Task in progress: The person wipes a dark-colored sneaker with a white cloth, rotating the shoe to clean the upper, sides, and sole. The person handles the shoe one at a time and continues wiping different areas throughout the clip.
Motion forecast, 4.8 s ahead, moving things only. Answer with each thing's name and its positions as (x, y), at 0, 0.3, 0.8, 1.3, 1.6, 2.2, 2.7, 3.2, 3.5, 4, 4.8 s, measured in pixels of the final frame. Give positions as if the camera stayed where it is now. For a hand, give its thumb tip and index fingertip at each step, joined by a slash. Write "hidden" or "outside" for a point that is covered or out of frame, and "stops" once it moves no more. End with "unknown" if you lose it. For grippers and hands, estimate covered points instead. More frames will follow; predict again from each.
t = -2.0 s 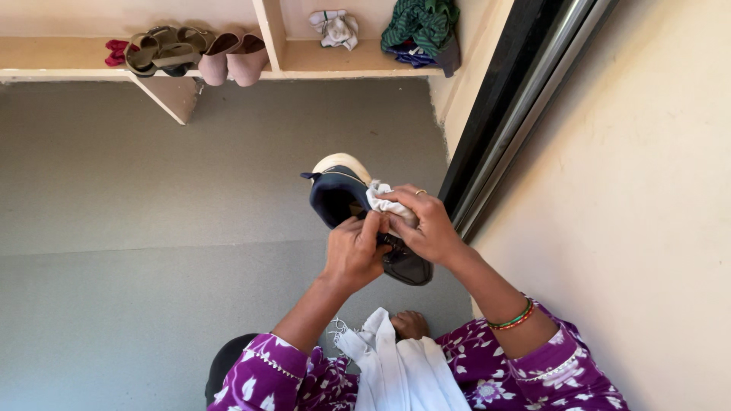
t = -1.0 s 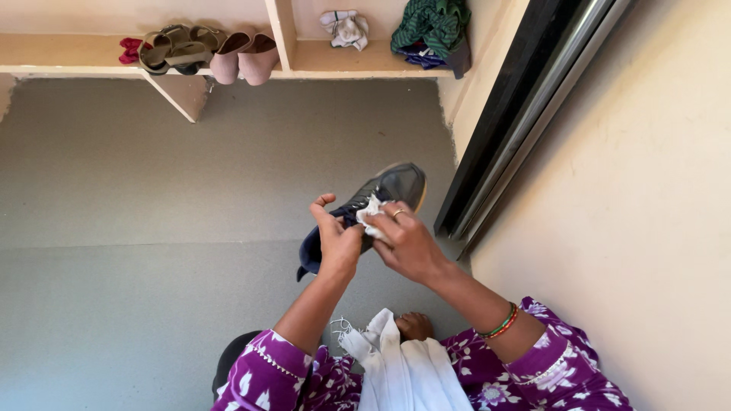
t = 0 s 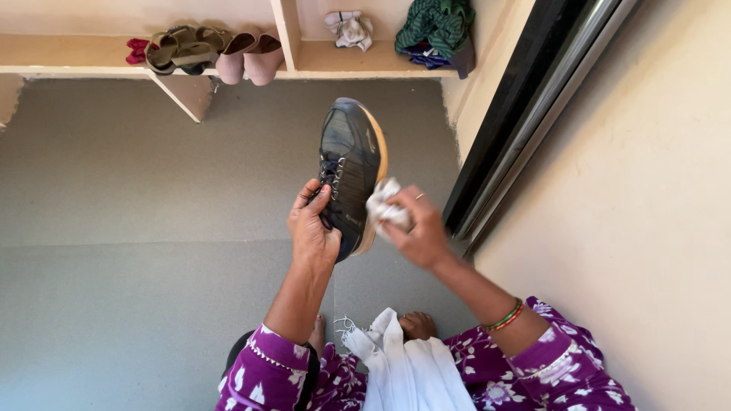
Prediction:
dark sneaker with cream sole: (352, 177) (372, 187) (326, 166) (331, 168) (376, 200) (363, 210) (378, 221) (381, 217) (347, 199) (353, 209) (360, 206)
white wiping cloth: (386, 207) (410, 186) (368, 224) (399, 194) (408, 195) (443, 185) (412, 209) (410, 199) (433, 193) (405, 194) (435, 175)
left hand: (327, 190)/(317, 183) (347, 197)/(340, 191) (296, 182)/(287, 180) (295, 182)/(289, 179) (344, 196)/(353, 195) (377, 211)/(352, 222) (405, 255)/(382, 255) (403, 248)/(384, 251) (369, 209)/(359, 223) (376, 209)/(363, 219) (360, 202)/(348, 205)
right hand: (383, 224)/(386, 208) (410, 187)/(412, 181) (370, 245)/(367, 228) (392, 215)/(393, 195) (396, 212)/(400, 195) (440, 189)/(441, 175) (410, 208)/(411, 196) (399, 207)/(399, 197) (426, 200)/(426, 189) (400, 218)/(390, 192) (426, 190)/(428, 169)

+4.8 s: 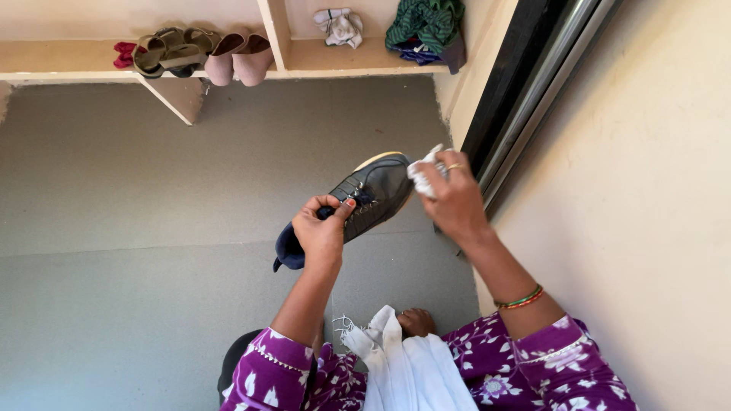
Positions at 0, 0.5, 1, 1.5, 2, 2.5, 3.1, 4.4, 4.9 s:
dark sneaker with cream sole: (352, 205) (364, 202) (356, 183) (361, 183) (309, 160) (326, 163) (367, 188) (395, 227) (399, 226)
white wiping cloth: (426, 172) (412, 185) (384, 211) (389, 204) (361, 241) (379, 229) (426, 196) (420, 188) (409, 176)
left hand: (352, 201)/(340, 205) (355, 202)/(341, 207) (326, 191)/(315, 198) (333, 190)/(327, 200) (270, 174)/(279, 169) (292, 178)/(294, 181) (349, 197)/(336, 201) (398, 278)/(412, 271) (401, 276)/(412, 271)
right hand: (418, 188)/(418, 167) (397, 189)/(404, 172) (374, 221)/(376, 202) (380, 208)/(390, 190) (361, 256)/(356, 236) (384, 213)/(380, 206) (434, 190)/(431, 173) (417, 199)/(417, 168) (399, 205)/(397, 179)

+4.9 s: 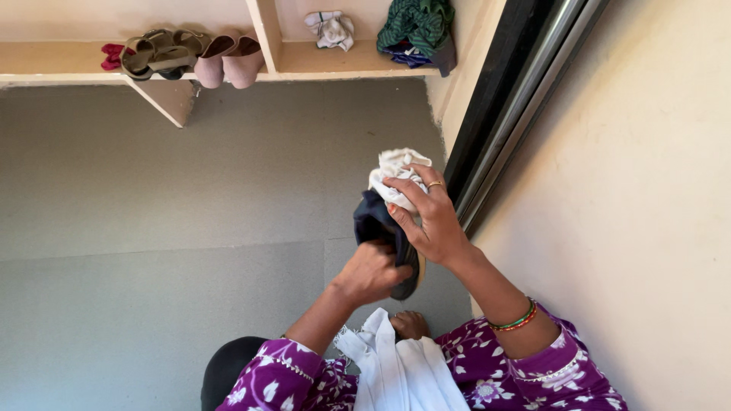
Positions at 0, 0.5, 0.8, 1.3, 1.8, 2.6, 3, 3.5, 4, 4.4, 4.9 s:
dark sneaker with cream sole: (391, 228) (332, 188) (374, 215) (327, 187) (356, 203) (348, 210) (346, 213) (376, 228) (361, 208) (347, 185) (362, 192)
white wiping cloth: (399, 178) (400, 215) (396, 189) (398, 212) (395, 199) (414, 182) (378, 212) (390, 210) (369, 201) (372, 214) (365, 216)
left hand: (393, 278)/(404, 273) (357, 230)/(352, 238) (376, 258)/(387, 257) (358, 224)/(349, 232) (378, 248)/(381, 249) (363, 216)/(357, 218) (351, 214)/(334, 197) (384, 240)/(378, 210) (344, 215)/(318, 191) (306, 189)/(292, 180) (331, 197)/(325, 181)
right hand: (389, 208)/(387, 182) (409, 226)/(396, 214) (407, 206)/(390, 182) (402, 232)/(394, 220) (391, 215)/(387, 195) (403, 194)/(405, 172) (376, 220)/(369, 203) (392, 222)/(377, 207) (365, 237)/(351, 211) (370, 232)/(360, 215) (357, 239)/(353, 208)

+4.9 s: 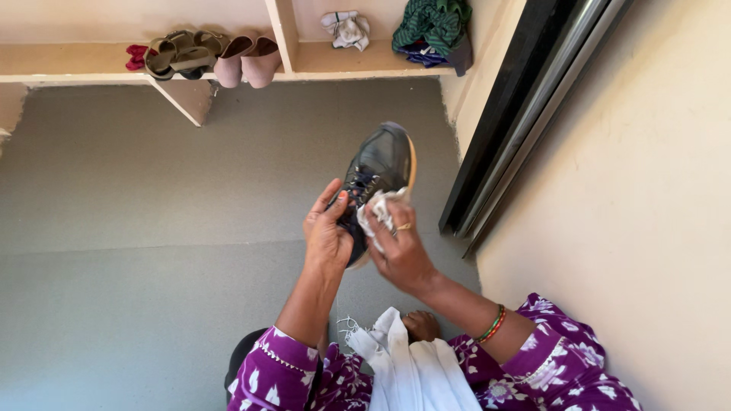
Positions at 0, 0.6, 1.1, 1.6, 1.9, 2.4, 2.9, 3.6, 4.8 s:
dark sneaker with cream sole: (376, 192) (379, 190) (333, 157) (331, 159) (343, 163) (364, 209) (387, 230) (357, 213) (348, 188)
white wiping cloth: (379, 216) (424, 174) (381, 206) (412, 193) (402, 218) (416, 212) (395, 193) (381, 192) (398, 197)
left hand: (345, 196)/(339, 181) (349, 198)/(341, 193) (300, 180)/(302, 176) (291, 182)/(302, 173) (290, 174)/(305, 165) (383, 230)/(346, 172) (397, 233)/(383, 193) (352, 201)/(338, 189) (304, 198)/(311, 189)
right hand: (370, 238)/(368, 207) (418, 185)/(417, 160) (372, 220)/(378, 208) (423, 173)/(411, 170) (381, 216)/(376, 198) (395, 202)/(393, 196) (398, 187)/(382, 183) (372, 229)/(363, 203) (390, 207)/(395, 191)

